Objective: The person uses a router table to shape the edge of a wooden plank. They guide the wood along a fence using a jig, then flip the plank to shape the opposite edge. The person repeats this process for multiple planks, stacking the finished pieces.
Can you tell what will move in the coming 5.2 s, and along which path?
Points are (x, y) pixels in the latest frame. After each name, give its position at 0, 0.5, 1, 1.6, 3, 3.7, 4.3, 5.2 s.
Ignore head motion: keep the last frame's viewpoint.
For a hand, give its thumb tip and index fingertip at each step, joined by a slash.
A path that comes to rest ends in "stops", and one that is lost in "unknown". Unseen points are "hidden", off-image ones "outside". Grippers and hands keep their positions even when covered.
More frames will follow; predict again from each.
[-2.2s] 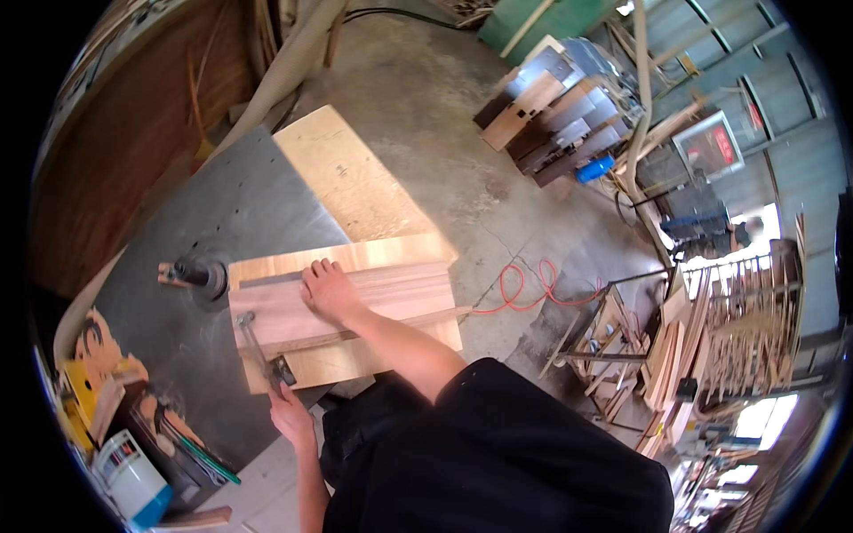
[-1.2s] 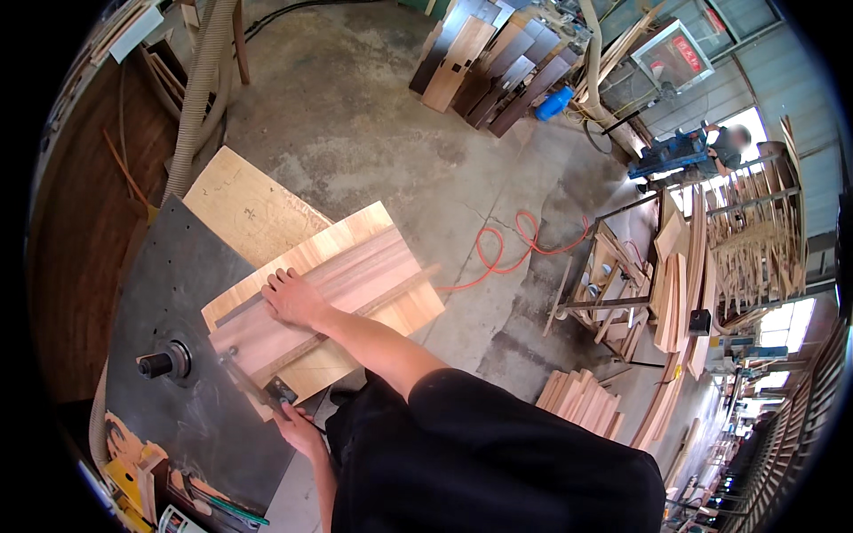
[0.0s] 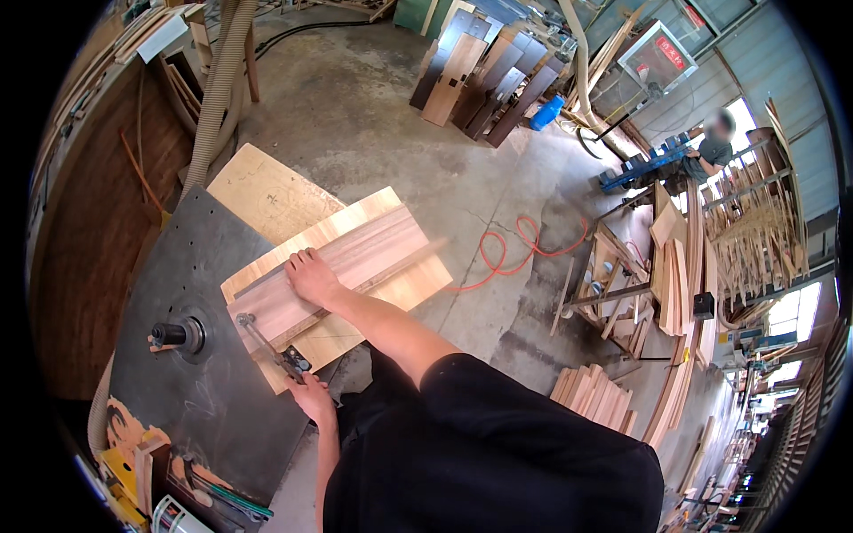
wooden jig with toggle clamp: (336, 286) (337, 285) (337, 284) (337, 284) (335, 283) (334, 282) (331, 281) (287, 299)
pinkish wooden plank: (331, 278) (331, 277) (332, 276) (331, 276) (329, 276) (327, 276) (326, 275) (292, 287)
left hand: (304, 371)/(302, 372) (305, 371)/(303, 373) (304, 370)/(303, 373) (304, 372)/(303, 373) (306, 376)/(300, 375) (304, 378)/(298, 376) (304, 378)/(298, 378) (289, 375)/(289, 384)

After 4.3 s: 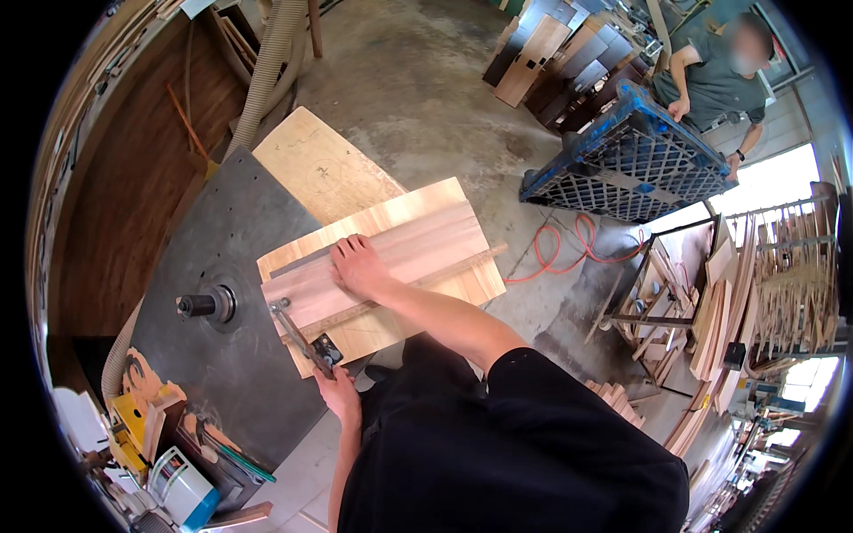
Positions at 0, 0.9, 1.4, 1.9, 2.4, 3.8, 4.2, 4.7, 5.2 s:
wooden jig with toggle clamp: (380, 273) (330, 287) (332, 326) (340, 340) (325, 330) (365, 322) (372, 320) (373, 320) (378, 316)
pinkish wooden plank: (376, 266) (338, 274) (338, 311) (348, 319) (337, 307) (376, 304) stops
left hand: (336, 367)/(330, 365) (322, 365)/(320, 371) (311, 398)/(308, 401) (311, 396)/(308, 399) (296, 378)/(292, 380) (346, 393)/(337, 391) (353, 408)/(350, 402) (349, 409)/(349, 403) (345, 414)/(350, 409)
right hand: (335, 270)/(339, 252) (321, 270)/(324, 258) (317, 304)/(321, 293) (334, 302)/(338, 295) (325, 286)/(331, 281) (361, 287)/(364, 275) (357, 289)/(365, 276) (348, 285)/(363, 269) (341, 298)/(352, 279)

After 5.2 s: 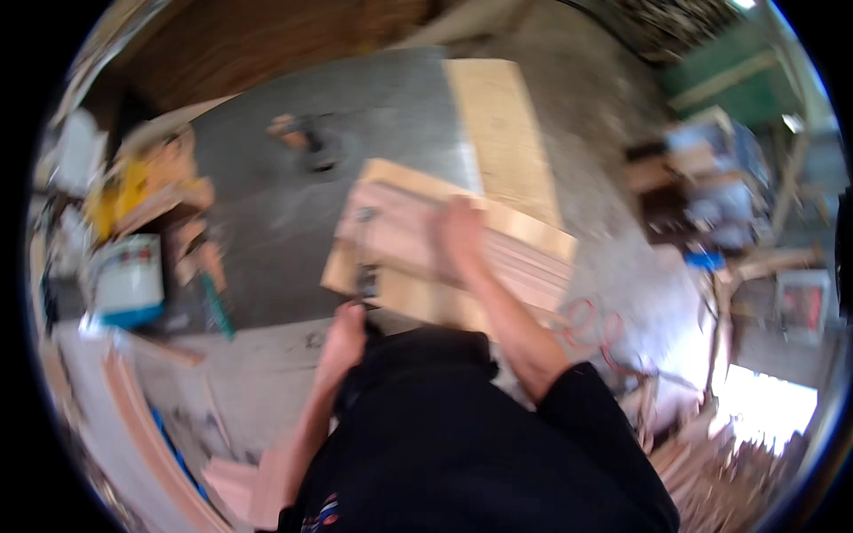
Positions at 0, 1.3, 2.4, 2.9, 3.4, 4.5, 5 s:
wooden jig with toggle clamp: (450, 251) (415, 238) (386, 221) (394, 211) (417, 202) (470, 252) (455, 256)
pinkish wooden plank: (456, 245) (429, 233) (405, 213) (414, 202) (433, 191) (470, 246) (451, 245)
left hand: (357, 308)/(359, 309) (350, 281)/(336, 278) (327, 245)/(320, 243) (333, 223)/(328, 224) (349, 203)/(341, 207) (363, 304)/(367, 297) (339, 303)/(348, 299)
right hand: (429, 215)/(449, 208) (409, 211)/(423, 206) (408, 194)/(420, 193) (420, 181)/(430, 184) (434, 166)/(444, 169) (443, 220)/(466, 212) (412, 219)/(440, 198)

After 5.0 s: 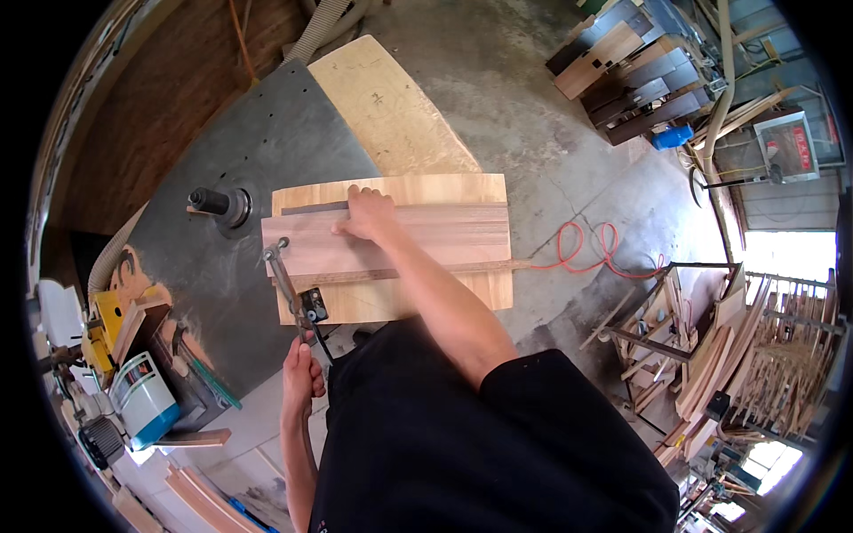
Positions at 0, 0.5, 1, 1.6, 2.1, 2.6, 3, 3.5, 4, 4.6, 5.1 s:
wooden jig with toggle clamp: (393, 249) (391, 249) (381, 250) (341, 258) (321, 263) (316, 259) (311, 256) (315, 250) (314, 243) (314, 238) (316, 234)
pinkish wooden plank: (386, 240) (387, 241) (381, 246) (351, 245) (329, 245) (326, 240) (326, 237) (327, 232) (326, 227) (327, 223) (330, 217)
left hand: (303, 344)/(312, 335) (307, 340)/(308, 334) (329, 325)/(321, 323) (305, 321)/(299, 321) (283, 316)/(279, 314) (280, 310)/(279, 308) (277, 305)/(275, 303) (274, 299)/(272, 296) (272, 292)/(270, 290) (270, 282)/(268, 279) (270, 278)/(268, 275)
right hand: (337, 232)/(357, 199) (336, 231)/(353, 205) (346, 227)/(362, 214) (325, 228)/(338, 219) (317, 224)/(326, 219) (319, 218)/(328, 215) unknown

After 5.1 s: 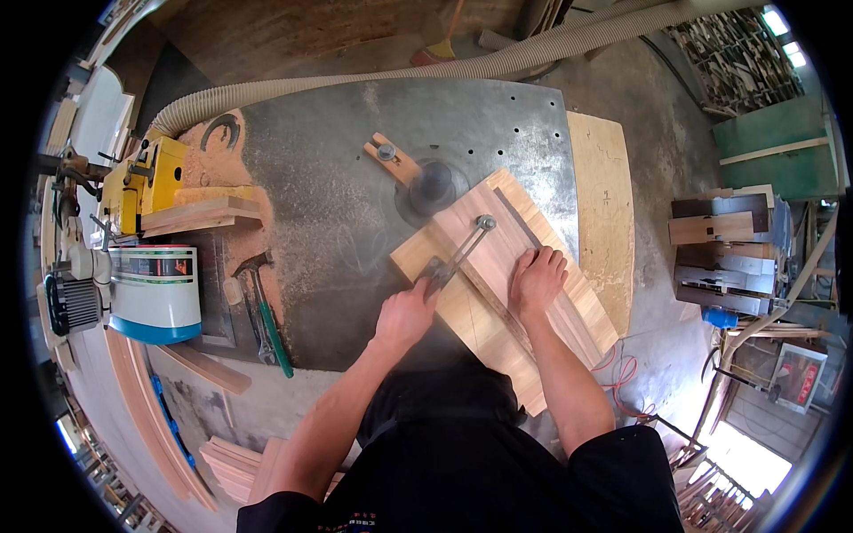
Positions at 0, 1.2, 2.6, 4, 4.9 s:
wooden jig with toggle clamp: (507, 286) (509, 284) (536, 283) (546, 346) (551, 341)
pinkish wooden plank: (521, 276) (525, 274) (549, 268) (673, 277) (579, 312)
left hand: (435, 294)/(425, 284) (440, 287)/(430, 277) (478, 308)/(463, 305) (498, 399)/(485, 385) (487, 400)/(475, 386)
right hand: (531, 252)/(538, 256) (537, 248)/(542, 254) (554, 241)/(560, 242) (723, 256)/(708, 248) (583, 337)/(597, 297)

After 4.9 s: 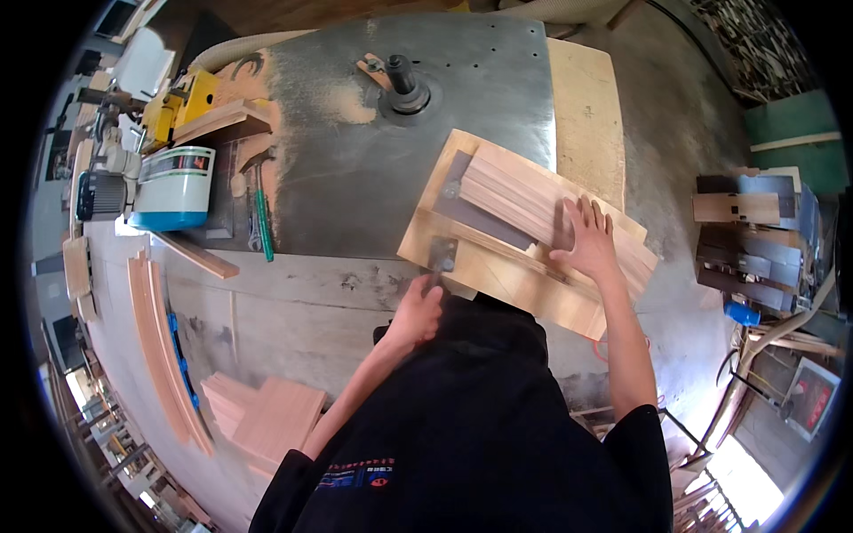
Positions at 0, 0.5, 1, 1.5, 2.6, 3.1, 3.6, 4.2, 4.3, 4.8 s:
wooden jig with toggle clamp: (517, 237) (511, 234) (509, 232) (513, 232) (530, 238) (520, 225) (474, 201) (465, 186) (468, 183) (478, 181)
pinkish wooden plank: (557, 220) (535, 214) (528, 221) (528, 223) (533, 230) (527, 224) (490, 199) (488, 181) (491, 179) (501, 177)
left hand: (439, 289)/(434, 280) (445, 289)/(439, 279) (446, 287)/(439, 278) (442, 287)/(436, 278) (422, 283)/(416, 278) (439, 273)/(423, 265) (395, 222)/(385, 219) (396, 192)/(389, 192) (397, 186)/(390, 187) (409, 168)/(400, 171)
right hand: (562, 250)/(575, 204) (538, 246)/(537, 195) (534, 226)/(548, 195) (530, 222)/(545, 193) (507, 212)/(534, 194) (515, 212)/(536, 192) (483, 182)/(500, 167) (494, 171)/(509, 161) (496, 169)/(513, 160) (508, 163)/(527, 156)

